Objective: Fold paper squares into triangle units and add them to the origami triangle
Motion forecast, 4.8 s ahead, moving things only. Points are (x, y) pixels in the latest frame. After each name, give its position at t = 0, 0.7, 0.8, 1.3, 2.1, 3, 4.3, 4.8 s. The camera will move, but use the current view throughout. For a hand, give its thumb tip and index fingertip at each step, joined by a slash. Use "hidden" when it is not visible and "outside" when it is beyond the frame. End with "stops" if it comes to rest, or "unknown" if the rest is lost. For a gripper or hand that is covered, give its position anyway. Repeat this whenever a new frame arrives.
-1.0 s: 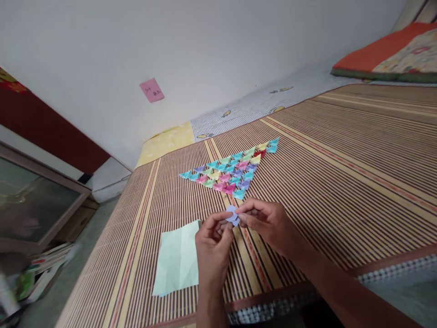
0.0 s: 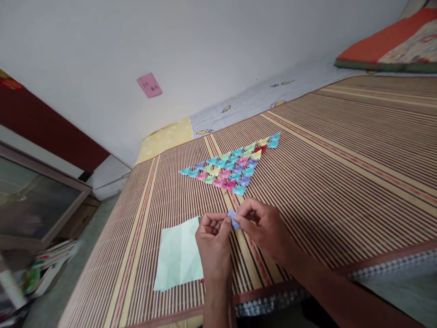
small purple folded paper unit: (234, 220) (236, 226) (237, 220) (240, 220) (231, 213) stops
left hand: (231, 214)/(225, 218) (232, 215)/(232, 221) (233, 215)/(234, 224) (236, 217)/(236, 221) (230, 213)/(232, 210) (229, 215)/(226, 218) (232, 213)/(235, 222) (232, 214)/(233, 225)
right hand: (235, 215)/(240, 221) (234, 218)/(245, 229) (238, 215)/(245, 227) (237, 223)/(244, 229) (241, 214)/(236, 218) (237, 213)/(240, 219) (237, 211)/(238, 220) (236, 211)/(246, 229)

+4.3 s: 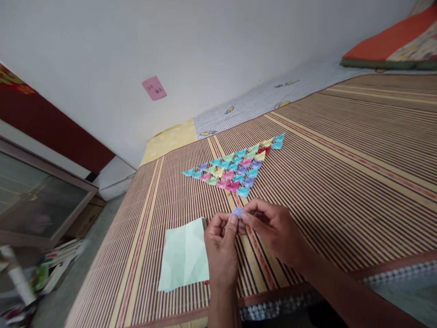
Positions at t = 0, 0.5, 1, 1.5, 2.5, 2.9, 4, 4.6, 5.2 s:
small purple folded paper unit: (238, 212) (238, 214) (233, 216) (236, 221) stops
left hand: (236, 214)/(239, 224) (236, 215)/(238, 227) (226, 215)/(226, 212) (233, 218)/(233, 219) (222, 216)/(228, 216) (229, 217)/(232, 218) (227, 213)/(224, 211) (233, 214)/(235, 211) (232, 211)/(232, 209)
right hand: (241, 213)/(242, 222) (240, 212)/(250, 231) (239, 218)/(242, 225) (241, 218)/(238, 218) (242, 217)/(243, 224) (242, 218)/(241, 224) (249, 214)/(244, 219) (240, 220)/(238, 223) (241, 217)/(239, 221)

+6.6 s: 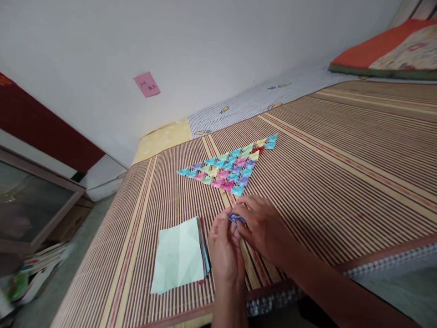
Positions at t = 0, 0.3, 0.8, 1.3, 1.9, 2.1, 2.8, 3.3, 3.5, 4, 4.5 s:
small purple folded paper unit: (236, 218) (237, 219) (232, 220) (233, 220) (235, 218) (235, 218) (235, 220) (231, 222) (227, 221) (255, 181) (268, 153)
left hand: (228, 212)/(228, 210) (234, 213)/(228, 210) (229, 214)/(223, 211) (230, 213)/(225, 209) (230, 213)/(229, 211) (228, 212)/(229, 211) (222, 211)/(229, 208) (213, 211)/(226, 210) (210, 211)/(222, 209) (213, 210)/(222, 208) (220, 210)/(226, 208)
right hand: (238, 219)/(234, 217) (235, 220)/(233, 218) (236, 216)/(233, 220) (240, 216)/(234, 221) (238, 218)/(231, 218) (240, 220)/(232, 218) (239, 218)/(235, 219) (245, 205)/(240, 207) (238, 213)/(241, 219) (262, 175)/(262, 178) (270, 150)/(271, 145)

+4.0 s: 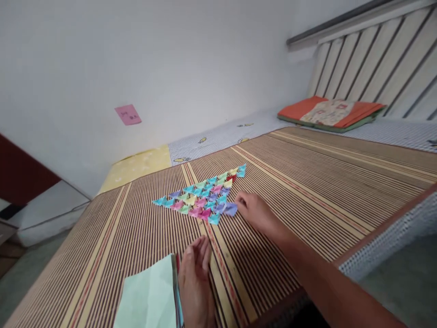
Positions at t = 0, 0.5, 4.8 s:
small purple folded paper unit: (231, 210) (242, 180) (237, 183)
light green paper square: (147, 298) (147, 298) (163, 292)
left hand: (190, 245)/(200, 241) (198, 243)/(205, 240) outside
right hand: (236, 203)/(236, 206) (243, 178)/(244, 174) (191, 243)/(191, 252)

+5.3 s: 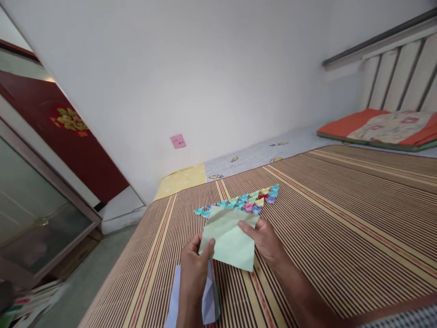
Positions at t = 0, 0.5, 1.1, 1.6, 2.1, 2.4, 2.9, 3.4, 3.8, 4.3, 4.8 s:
light green paper square: (230, 239) (225, 229) (226, 229) (229, 229) (237, 237) (223, 233) (226, 241) (226, 232) (227, 232) (217, 230) (231, 235)
left hand: (217, 238)/(215, 240) (209, 231)/(211, 231) (209, 235)/(208, 240) (209, 234)/(210, 244) (213, 239)/(209, 232) (230, 236)/(224, 227) (234, 240)/(227, 233) (223, 232)/(227, 240) (221, 233)/(223, 238) (210, 232)/(212, 240) (239, 237)/(239, 238)
right hand: (238, 223)/(235, 219) (238, 215)/(234, 213) (244, 216)/(247, 220) (246, 215)/(254, 225) (256, 215)/(256, 214) (244, 228)/(246, 231) (245, 231)/(248, 236) (234, 235)/(237, 239) (235, 233)/(237, 238) (244, 235)/(256, 244) (237, 228)/(246, 235)

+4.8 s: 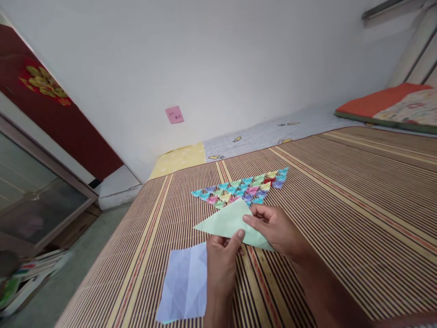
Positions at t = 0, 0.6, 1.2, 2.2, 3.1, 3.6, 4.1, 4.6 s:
light green paper square: (234, 224) (236, 220) (242, 225) (238, 233) (237, 234) (230, 233) (236, 236) (237, 225)
left hand: (243, 228)/(241, 227) (235, 224)/(235, 225) (239, 227)/(237, 220) (241, 224)/(230, 211) (241, 226)/(230, 214) (227, 224)/(226, 218) (209, 227)/(211, 252) (242, 230)/(235, 219)
right hand: (241, 217)/(251, 225) (243, 216)/(253, 223) (251, 208)/(255, 213) (247, 213)/(256, 222) (247, 210)/(252, 209) (239, 214)/(250, 229) (243, 213)/(258, 229) (249, 206)/(259, 222)

